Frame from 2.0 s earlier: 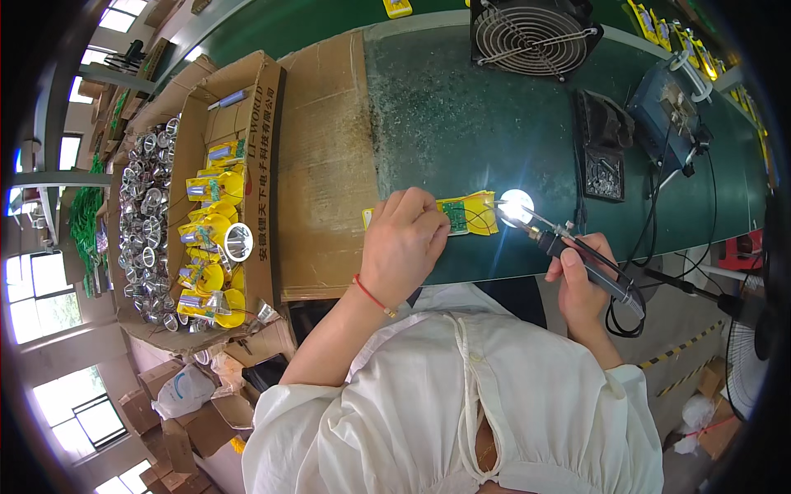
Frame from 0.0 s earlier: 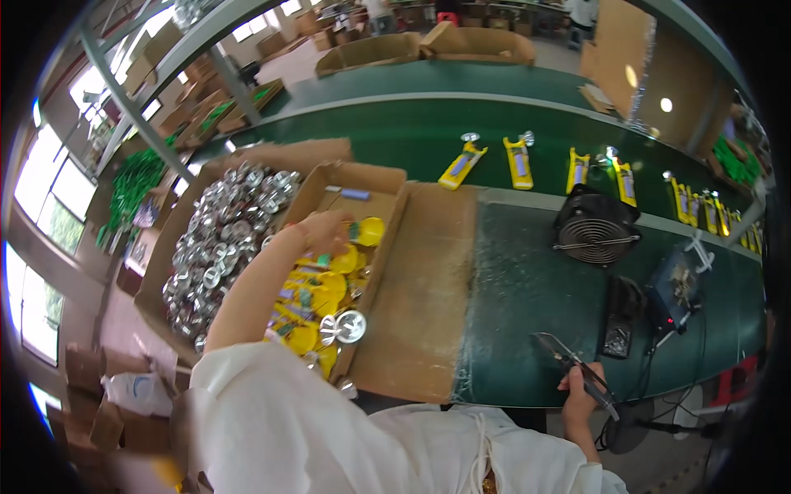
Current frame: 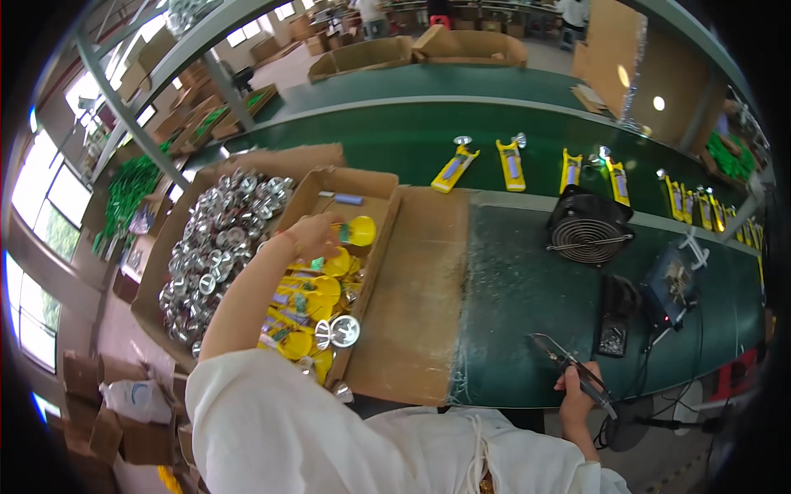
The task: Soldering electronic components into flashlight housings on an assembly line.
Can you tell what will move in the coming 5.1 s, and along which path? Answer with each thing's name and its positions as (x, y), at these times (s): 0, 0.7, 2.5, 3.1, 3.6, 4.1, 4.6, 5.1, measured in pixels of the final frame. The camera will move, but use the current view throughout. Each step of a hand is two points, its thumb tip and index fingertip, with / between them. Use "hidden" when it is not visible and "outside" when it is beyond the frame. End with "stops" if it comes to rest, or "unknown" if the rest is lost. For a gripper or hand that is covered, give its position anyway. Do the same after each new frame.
soldering iron with solder feeder: (582, 377) (598, 386) (582, 383) (579, 381) (579, 378) (587, 378) (591, 383) (592, 383)
yellow flashlight housing with battery: (337, 231) (445, 206) (511, 323) stops
yellow flashlight housing with battery: (315, 263) (416, 257) (502, 363) stops
left hand: (334, 250)/(338, 239) (427, 241)/(440, 235) (518, 327)/(523, 321) (515, 329)/(519, 324) (516, 326)/(517, 323) (516, 325)/(517, 322) (520, 321)/(519, 318) (523, 309)/(516, 309)
right hand: (572, 363)/(574, 367) (590, 375)/(590, 376) (570, 374)/(575, 372) (565, 372)/(571, 371) (564, 368)/(569, 367) (576, 370)/(581, 369) (583, 373)/(587, 372) (586, 374)/(588, 374)

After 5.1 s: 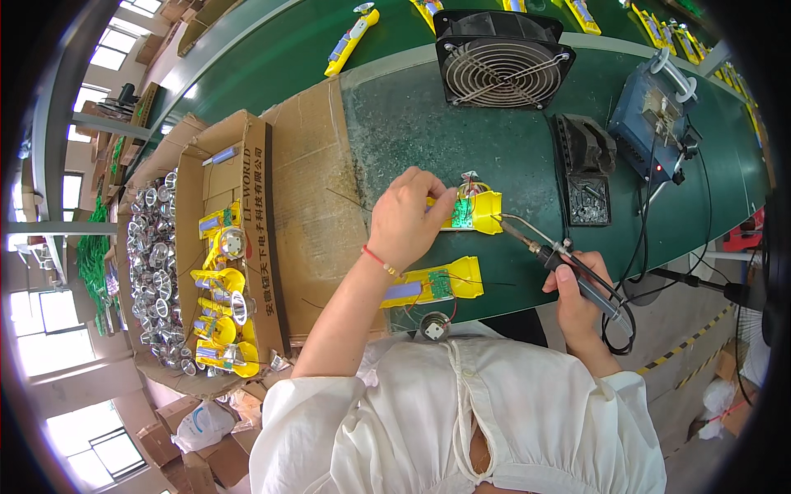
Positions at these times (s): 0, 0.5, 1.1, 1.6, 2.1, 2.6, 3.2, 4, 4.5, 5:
soldering iron with solder feeder: (573, 273) (573, 272) (561, 280) (558, 275) (562, 273) (581, 267) (581, 262) (572, 296) (561, 308) (545, 303)
yellow flashlight housing with battery: (445, 212) (442, 214) (446, 214) (447, 218) (446, 219) (447, 209) (297, 65) (289, 102) stops
yellow flashlight housing with battery: (426, 284) (426, 284) (426, 284) (426, 284) (426, 284) (426, 284) (426, 284) (423, 259) stops
left hand: (447, 195)/(438, 197) (345, 184)/(337, 193) (442, 228)/(444, 223) (448, 231)/(447, 227) (449, 232)/(448, 226) (431, 229)/(437, 205) (306, 85)/(287, 83) (399, 276)/(405, 244) (406, 270)/(409, 258) (432, 270)/(430, 264)
right hand: (561, 262)/(566, 260) (558, 263)/(564, 260) (544, 272)/(553, 266) (539, 267)/(546, 261) (543, 263)/(549, 259) (567, 259)/(570, 255) (566, 248)/(571, 249) (557, 286)/(563, 281) (545, 299)/(551, 292) (531, 298)/(537, 292)

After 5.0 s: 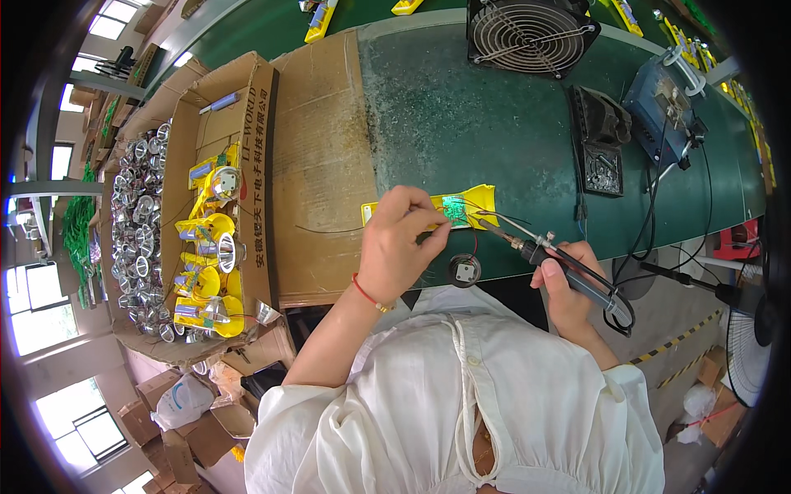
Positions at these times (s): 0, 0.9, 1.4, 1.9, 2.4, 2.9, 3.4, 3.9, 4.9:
soldering iron with solder feeder: (560, 266) (565, 265) (571, 264) (561, 268) (555, 264) (552, 266) (572, 258) (586, 233) (575, 204)
yellow flashlight housing with battery: (435, 210) (431, 213) (432, 212) (431, 212) (431, 212) (432, 216) (432, 213) (411, 151) (330, 13)
left hand: (442, 224)/(441, 217) (435, 221)/(433, 216) (419, 226)/(405, 223) (426, 224)/(428, 211) (436, 226)/(438, 217) (434, 230)/(437, 224) (433, 226)/(434, 222) (376, 178)/(368, 141) (197, 169)/(218, 117)
right hand: (546, 258)/(551, 254) (549, 256)/(554, 250) (558, 256)/(563, 250) (544, 259)/(550, 253) (538, 257)/(543, 252) (532, 259)/(539, 254) (559, 251)/(563, 244) (572, 218)/(575, 218) (571, 197)/(570, 196)

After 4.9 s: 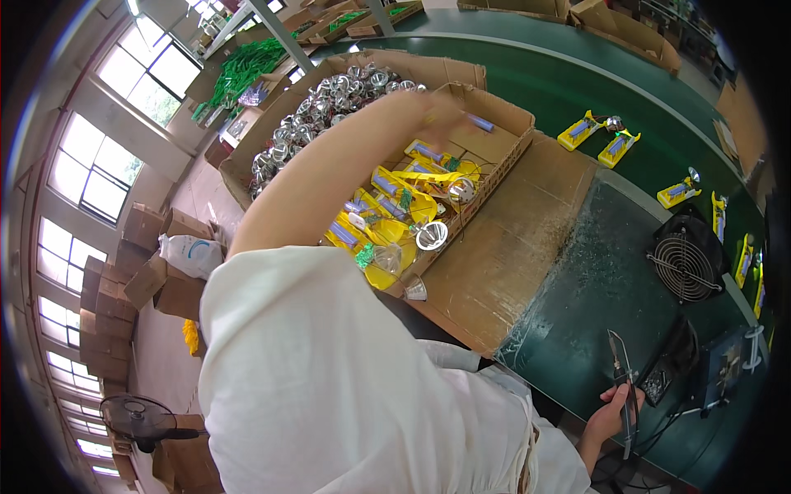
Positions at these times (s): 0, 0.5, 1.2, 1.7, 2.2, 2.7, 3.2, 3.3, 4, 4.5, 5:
soldering iron with solder feeder: (624, 389) (626, 389) (636, 413) (633, 441) (628, 438) (629, 435) (624, 433) (624, 433) (621, 430) (613, 403) (596, 411)
yellow flashlight housing with battery: (393, 188) (407, 195) (544, 256) (579, 305) (574, 299) (577, 300) (585, 296) (586, 295) (564, 317) stops
yellow flashlight housing with battery: (433, 180) (433, 181) (591, 253) (569, 279) (552, 206) (574, 221) stops
left hand: (433, 151)/(473, 133) (394, 206)/(424, 173) (536, 271)/(562, 263) (562, 291)/(574, 263) (550, 207)/(563, 190) (551, 296)/(559, 284) (574, 292)/(583, 282) (574, 291)/(582, 281) (557, 308)/(569, 294) (569, 330)/(575, 326) (566, 324)/(569, 320)
right hand: (626, 383)/(625, 382) (628, 381)/(625, 382) (638, 413)/(636, 410) (639, 435)/(638, 432) (635, 429)/(635, 427) (633, 423)/(633, 422) (629, 421)/(629, 420) (629, 421)/(628, 421) (623, 421)/(623, 418) (610, 396)/(624, 383) (588, 397)/(594, 398)

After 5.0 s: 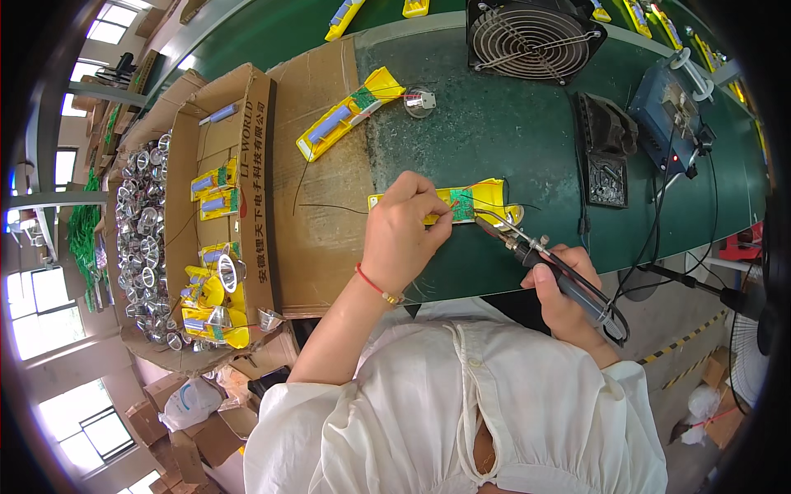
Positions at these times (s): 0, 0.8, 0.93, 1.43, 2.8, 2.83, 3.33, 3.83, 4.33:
soldering iron with solder feeder: (559, 273) (562, 268) (567, 270) (579, 271) (566, 256) (568, 256) (595, 260) (570, 261) (594, 258)
left hand: (443, 212)/(442, 206) (445, 211)/(443, 209) (446, 211)/(443, 208) (390, 222)/(379, 236) (440, 221)/(441, 214) stops
right hand: (536, 267)/(546, 260) (541, 259)/(550, 250) (547, 260)/(554, 250) (563, 262)/(570, 252) (543, 245)/(548, 242) (544, 245)/(549, 242) (579, 245)/(581, 244) (544, 249)/(550, 247) (575, 242)/(576, 237)

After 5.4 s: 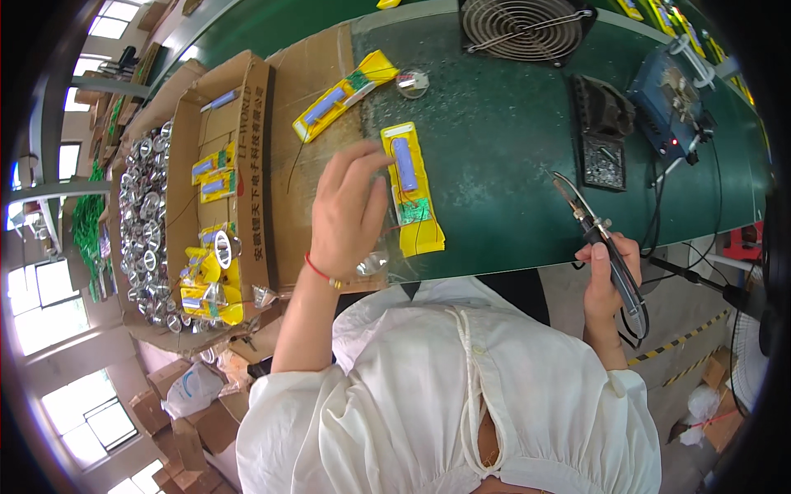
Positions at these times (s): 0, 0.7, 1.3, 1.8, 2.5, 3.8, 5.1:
soldering iron with solder feeder: (608, 253) (577, 268) (524, 260) (524, 250) (521, 248) (510, 246) (621, 257)
left hand: (379, 184)/(389, 159) (374, 291)/(377, 284) (415, 228)/(408, 232) (408, 224)/(399, 219) (413, 226)/(395, 205) (414, 223)/(398, 199) (411, 219)/(393, 203)
right hand: (597, 244)/(603, 236) (564, 260)/(573, 246) (506, 256)/(515, 249) (506, 245)/(513, 239) (493, 239)/(500, 236) (489, 240)/(495, 236) (614, 242)/(623, 231)

